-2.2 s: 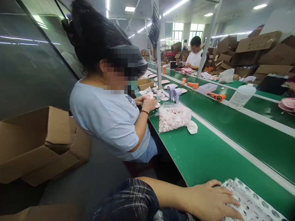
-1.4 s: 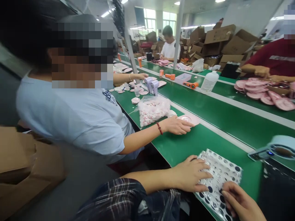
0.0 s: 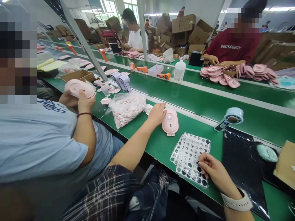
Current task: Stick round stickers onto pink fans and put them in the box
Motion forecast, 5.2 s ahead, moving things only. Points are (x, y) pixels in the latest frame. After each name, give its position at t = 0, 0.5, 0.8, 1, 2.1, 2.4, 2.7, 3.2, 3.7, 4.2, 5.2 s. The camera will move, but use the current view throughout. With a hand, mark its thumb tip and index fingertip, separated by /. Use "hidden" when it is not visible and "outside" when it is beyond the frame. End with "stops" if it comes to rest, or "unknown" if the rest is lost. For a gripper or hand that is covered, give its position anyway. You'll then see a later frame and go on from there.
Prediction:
pink oval fan: (170, 121) (170, 121) (171, 121) (170, 121) (186, 150) (185, 150) (186, 151) (189, 152) (188, 152) (187, 152) (194, 161)
round black sticker: (199, 163) (200, 163) (199, 162) (199, 163) (216, 155) (204, 164) (204, 165) (204, 165) (202, 165) (202, 165) hidden
left hand: (166, 111)/(166, 105) (169, 114)/(165, 106) (173, 111)/(169, 110) (171, 111)/(166, 108) (174, 148)/(172, 134) (175, 150)/(172, 135) (175, 152)/(172, 136) (176, 152)/(174, 137) (177, 152)/(174, 137) (177, 155)/(172, 136) (180, 166)/(178, 144)
right hand: (197, 161)/(199, 163) (198, 159)/(201, 162) (199, 159)/(200, 162) (199, 159)/(200, 162) (216, 155)/(216, 156) (206, 164)/(207, 166) (205, 164)/(207, 165) (206, 165)/(206, 168) (204, 165)/(204, 168) (204, 165)/(204, 169) (199, 163)/(200, 157)

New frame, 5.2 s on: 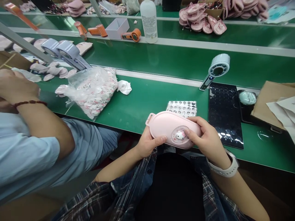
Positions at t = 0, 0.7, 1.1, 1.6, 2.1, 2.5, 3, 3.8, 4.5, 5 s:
pink oval fan: (174, 130) (174, 129) (174, 129) (174, 130) (174, 131) (175, 132) (176, 128) (196, 137) (257, 179) outside
round black sticker: hidden hidden hidden hidden (191, 141) (193, 144) (195, 135) (226, 142) outside outside
left hand: (165, 137)/(161, 115) (165, 134)/(162, 116) (165, 134)/(161, 116) (165, 134)/(162, 116) (165, 132)/(164, 116) (167, 133)/(166, 116) (165, 131)/(162, 112) (191, 151)/(180, 116) (235, 201)/(227, 170) outside
right hand: (183, 128)/(185, 122) (182, 127)/(184, 127) (182, 128)/(183, 127) (181, 128)/(183, 128) (187, 127)/(183, 123) (188, 129)/(183, 125) (194, 142)/(201, 118) (248, 154)/(245, 139) (265, 189)/(248, 170) outside

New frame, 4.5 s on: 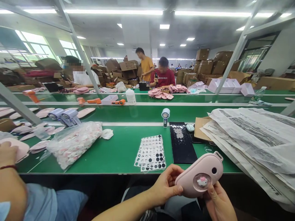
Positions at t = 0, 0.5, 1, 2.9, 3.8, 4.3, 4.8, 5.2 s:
pink oval fan: (200, 176) outside outside outside hidden hidden hidden hidden
pink oval fan: hidden hidden hidden (127, 132) (127, 132) (126, 137) (119, 140) (124, 141)
round black sticker: (214, 171) outside outside outside hidden hidden hidden hidden
left hand: (182, 191)/(182, 176) outside (194, 198)/(189, 202) (192, 190)/(188, 196) (145, 207)/(155, 197) (122, 142)/(116, 134) (116, 144)/(106, 137) (107, 143)/(109, 142)
right hand: (209, 183)/(203, 178) outside outside outside unknown

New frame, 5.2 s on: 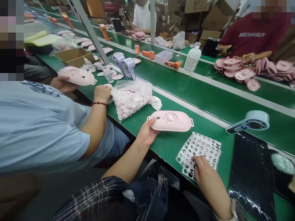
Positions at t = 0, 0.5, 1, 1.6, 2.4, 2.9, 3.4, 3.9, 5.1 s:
pink oval fan: (171, 121) (171, 123) (172, 124) (172, 128) (175, 150) (177, 151) (184, 160) (186, 183) (184, 187)
round black sticker: hidden hidden hidden (195, 166) (203, 172) (207, 172) (205, 188) (201, 208) (199, 211)
left hand: (157, 117)/(157, 115) (159, 115)/(160, 114) (164, 119)/(160, 114) (154, 115)/(156, 114) (167, 126)/(167, 124) (172, 128)/(171, 124) (182, 137)/(188, 129) (184, 177)/(195, 148) (181, 180)/(193, 152)
right hand: (198, 166)/(191, 161) (197, 164)/(191, 161) (196, 163)/(190, 157) (197, 167)/(194, 166) (202, 173)/(202, 170) (208, 168)/(209, 165) (192, 173)/(185, 164) (191, 198)/(180, 183) (186, 201)/(175, 189)

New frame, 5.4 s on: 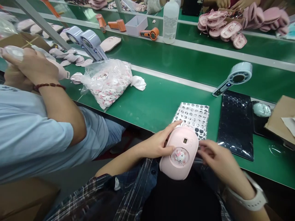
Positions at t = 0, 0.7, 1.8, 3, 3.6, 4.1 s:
pink oval fan: (179, 152) (183, 152) (182, 153) hidden (214, 208) (206, 197)
round black sticker: (193, 158) (197, 145) (190, 144) hidden (223, 216) (212, 203)
left hand: (176, 151)/(180, 121) (180, 153)/(188, 125) (180, 153)/(187, 126) (222, 201)/(240, 172) (195, 153)/(195, 150) (195, 154)/(193, 151)
right hand: (198, 150)/(194, 147) (199, 143)/(204, 143) (194, 142)/(196, 145) unknown

